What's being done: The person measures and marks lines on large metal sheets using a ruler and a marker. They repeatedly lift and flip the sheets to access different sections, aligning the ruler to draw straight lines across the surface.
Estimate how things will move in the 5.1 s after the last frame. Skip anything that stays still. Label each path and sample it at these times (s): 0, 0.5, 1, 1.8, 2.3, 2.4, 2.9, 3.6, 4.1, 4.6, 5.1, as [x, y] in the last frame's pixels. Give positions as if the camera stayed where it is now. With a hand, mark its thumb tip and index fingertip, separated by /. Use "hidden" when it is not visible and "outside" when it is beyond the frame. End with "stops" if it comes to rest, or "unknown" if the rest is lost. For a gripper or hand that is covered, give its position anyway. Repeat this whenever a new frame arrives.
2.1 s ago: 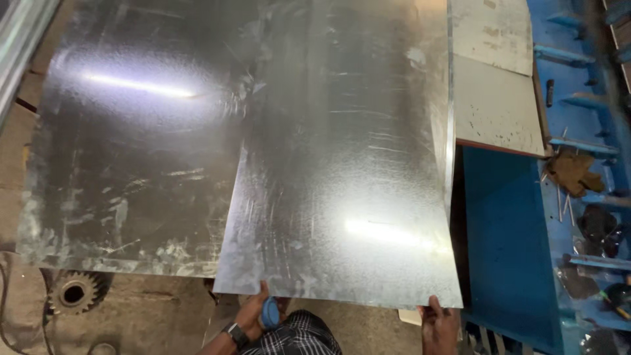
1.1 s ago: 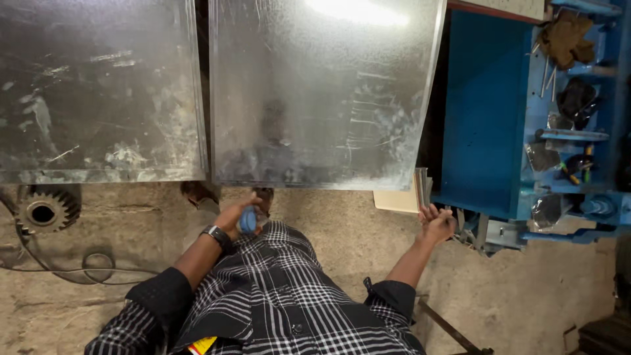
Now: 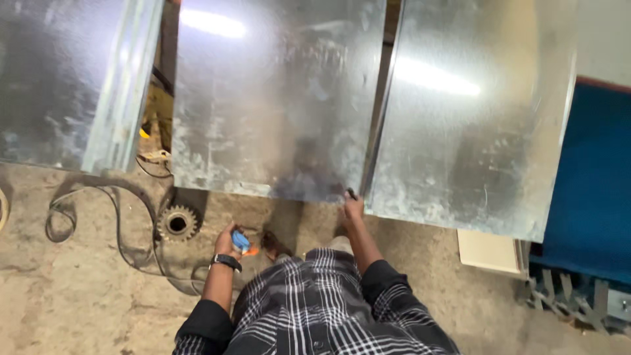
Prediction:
blue tape measure with orange strap: [240, 242] [226, 231] [200, 219] [184, 199] [212, 207] [214, 208] [223, 219] [300, 223] [290, 218] [243, 203] [250, 145]
black marker pen: [352, 194] [356, 195] [364, 205] [384, 211] [401, 205] [389, 205] [373, 206] [312, 233] [300, 224] [381, 215] [353, 202]
large galvanized metal sheet: [278, 89] [280, 55] [288, 39] [292, 26] [302, 27] [300, 32] [302, 34] [297, 81] stops
left hand: [235, 213]/[243, 217] [219, 195]/[231, 201] [186, 182]/[204, 195] [175, 171]/[181, 181] [211, 178]/[220, 194] [216, 177]/[222, 193] [238, 201]/[235, 191] [302, 230]/[316, 203] [287, 231]/[296, 196] [260, 211]/[257, 205] [264, 148]/[258, 146]
right hand: [342, 175]/[348, 173] [350, 167]/[335, 162] [361, 196]/[361, 197] [379, 203]/[383, 203] [396, 197]/[397, 201] [386, 195]/[386, 198] [370, 203]/[371, 204] [305, 228]/[311, 216] [305, 223]/[302, 206] [366, 206]/[373, 203] [356, 193]/[364, 195]

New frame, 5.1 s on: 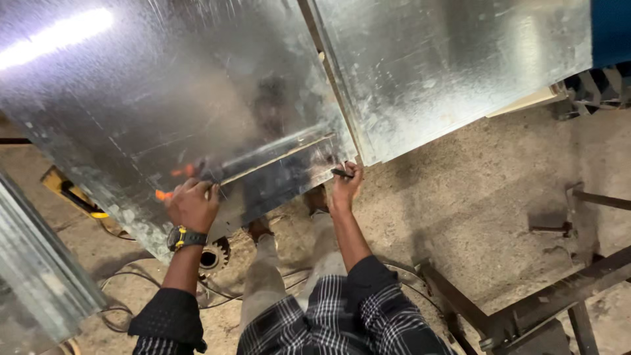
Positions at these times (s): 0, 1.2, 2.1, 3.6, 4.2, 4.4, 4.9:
blue tape measure with orange strap: [200, 193] [198, 190] [176, 195] [176, 196] stops
black marker pen: [342, 174] [362, 167] [331, 159] [326, 157] [326, 158] [328, 158] [309, 177]
left hand: [216, 186]/[210, 187] [220, 183]/[207, 182] [195, 189]/[185, 188] [193, 192]/[185, 193] [194, 193]/[186, 194] [193, 193]/[185, 195] [198, 191]/[184, 189]
right hand: [339, 162]/[349, 160] [353, 166]/[352, 167] [302, 154]/[300, 148] [299, 151]/[297, 146] [300, 153]/[296, 148] [301, 154]/[298, 149] [286, 172]/[284, 166]

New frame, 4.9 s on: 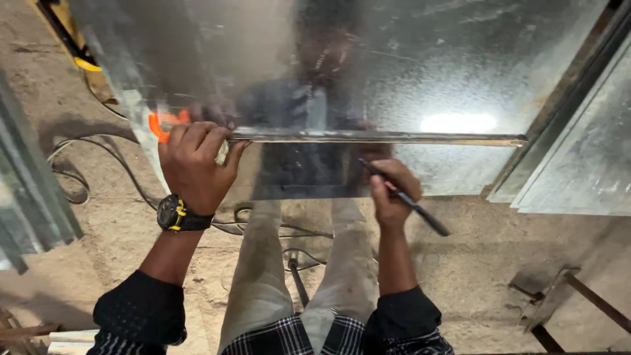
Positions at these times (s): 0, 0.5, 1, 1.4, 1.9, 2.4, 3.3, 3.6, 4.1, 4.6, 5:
blue tape measure with orange strap: [205, 143] [209, 136] [209, 137] [212, 137] [211, 137] [211, 137] [212, 138] [212, 138] [212, 138] [211, 139] [229, 197]
black marker pen: [406, 199] [373, 189] [366, 181] [365, 180] [368, 181] [373, 183] [360, 182] [361, 182] [363, 182] [378, 194] [442, 222]
left hand: [243, 144]/[227, 134] [242, 139]/[229, 129] [244, 138]/[229, 132] [245, 139]/[231, 129] [245, 139]/[231, 128] [245, 140]/[231, 127] [246, 140]/[231, 130] [246, 140]/[231, 131] [246, 139]/[231, 130] [245, 140]/[231, 131] [263, 199]/[253, 190]
right hand: [375, 174]/[378, 166] [341, 161]/[343, 153] [334, 154]/[334, 146] [333, 153]/[332, 144] [335, 155]/[333, 145] [337, 157]/[336, 150] [329, 154]/[329, 145] [331, 155]/[331, 145] [334, 155]/[333, 145] [349, 156]/[351, 143] [449, 183]/[472, 197]

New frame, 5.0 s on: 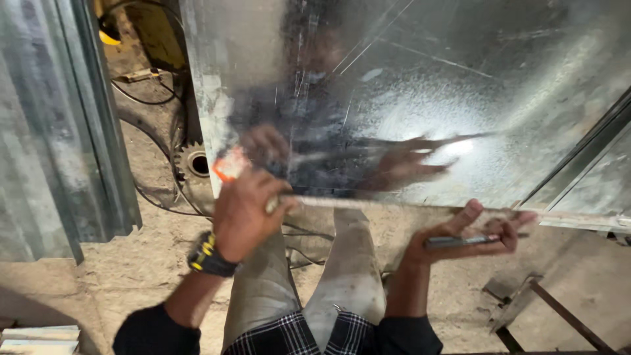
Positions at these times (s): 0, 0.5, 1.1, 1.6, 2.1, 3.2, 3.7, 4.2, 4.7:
blue tape measure with orange strap: [261, 198] [316, 208] [342, 176] [384, 164] [393, 163] [288, 247] [285, 254] [259, 240] [299, 250]
black marker pen: [471, 240] [349, 281] [346, 215] [386, 197] [396, 197] [440, 203] [500, 214] [521, 256] outside
large galvanized metal sheet: [399, 99] [399, 99] [399, 99] [399, 99] [399, 99] [390, 57] outside outside outside
left hand: [297, 202]/[285, 192] [334, 208]/[328, 209] [287, 161]/[297, 169] [287, 154]/[296, 164] [288, 155]/[297, 164] [290, 220]/[290, 210] [265, 217]/[280, 222] [231, 211]/[248, 205] [282, 213]/[293, 205]
right hand: [482, 203]/[502, 218] [318, 268]/[345, 241] [336, 194]/[338, 195] [380, 174]/[378, 174] [389, 172]/[388, 173] [436, 195]/[442, 194] [493, 206]/[478, 218] [517, 240]/[510, 237] outside

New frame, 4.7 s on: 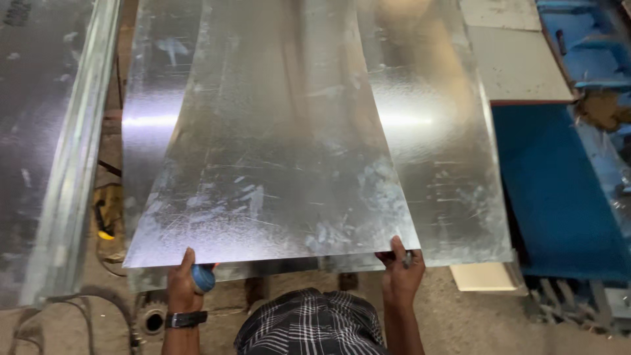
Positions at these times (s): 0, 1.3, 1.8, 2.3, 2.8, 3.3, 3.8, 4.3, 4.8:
blue tape measure with orange strap: [203, 278] [286, 312] [204, 320] [193, 298] [188, 315] [182, 318] [180, 322] [182, 319] [170, 316]
black marker pen: [407, 259] hidden [335, 268] [322, 276] [343, 279] [348, 283] [353, 287] [355, 284] [358, 295]
large galvanized metal sheet: [279, 128] [391, 173] stops
large galvanized metal sheet: [156, 104] [156, 104] [156, 104] [156, 104] [222, 197] [224, 170] [223, 156] [225, 184] [226, 167]
left hand: [189, 250]/[199, 249] [290, 293]/[285, 279] [186, 268]/[201, 279] [171, 262]/[187, 256] [165, 289]/[181, 288] [164, 289]/[178, 290] [162, 293]/[177, 296] [162, 292]/[174, 293] [151, 289]/[162, 282]
right hand: [397, 241]/[398, 238] [458, 246]/[456, 244] [328, 257]/[321, 251] [313, 258]/[308, 261] [336, 263]/[327, 262] [344, 269]/[342, 265] [343, 274]/[340, 272] [344, 269]/[340, 268] [344, 276]/[343, 271]

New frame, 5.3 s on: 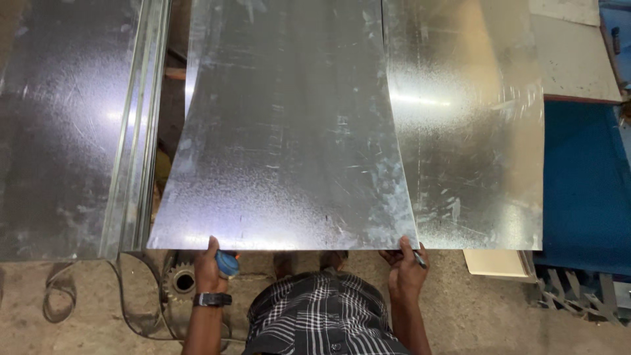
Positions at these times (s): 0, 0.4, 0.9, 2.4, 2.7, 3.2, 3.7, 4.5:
blue tape measure with orange strap: [228, 264] [250, 260] [339, 267] [408, 230] [358, 193] [342, 190] [336, 190] [332, 188]
black marker pen: [419, 259] [474, 262] [546, 275] [576, 241] [503, 198] [511, 189] [517, 182] [488, 188]
large galvanized metal sheet: [288, 118] [324, 117] [399, 131] [390, 154] stops
left hand: [212, 238]/[223, 244] [236, 234]/[238, 249] [334, 238]/[338, 248] [416, 240]/[408, 227] [363, 192]/[359, 193] [352, 192]/[345, 189] [347, 190]/[343, 190] [343, 190]/[340, 189]
right hand: [405, 239]/[407, 236] [455, 233]/[451, 228] [524, 253]/[521, 247] [548, 223]/[552, 220] [507, 186]/[511, 182] [510, 176]/[511, 176] [512, 168]/[514, 166] [455, 179]/[454, 176]

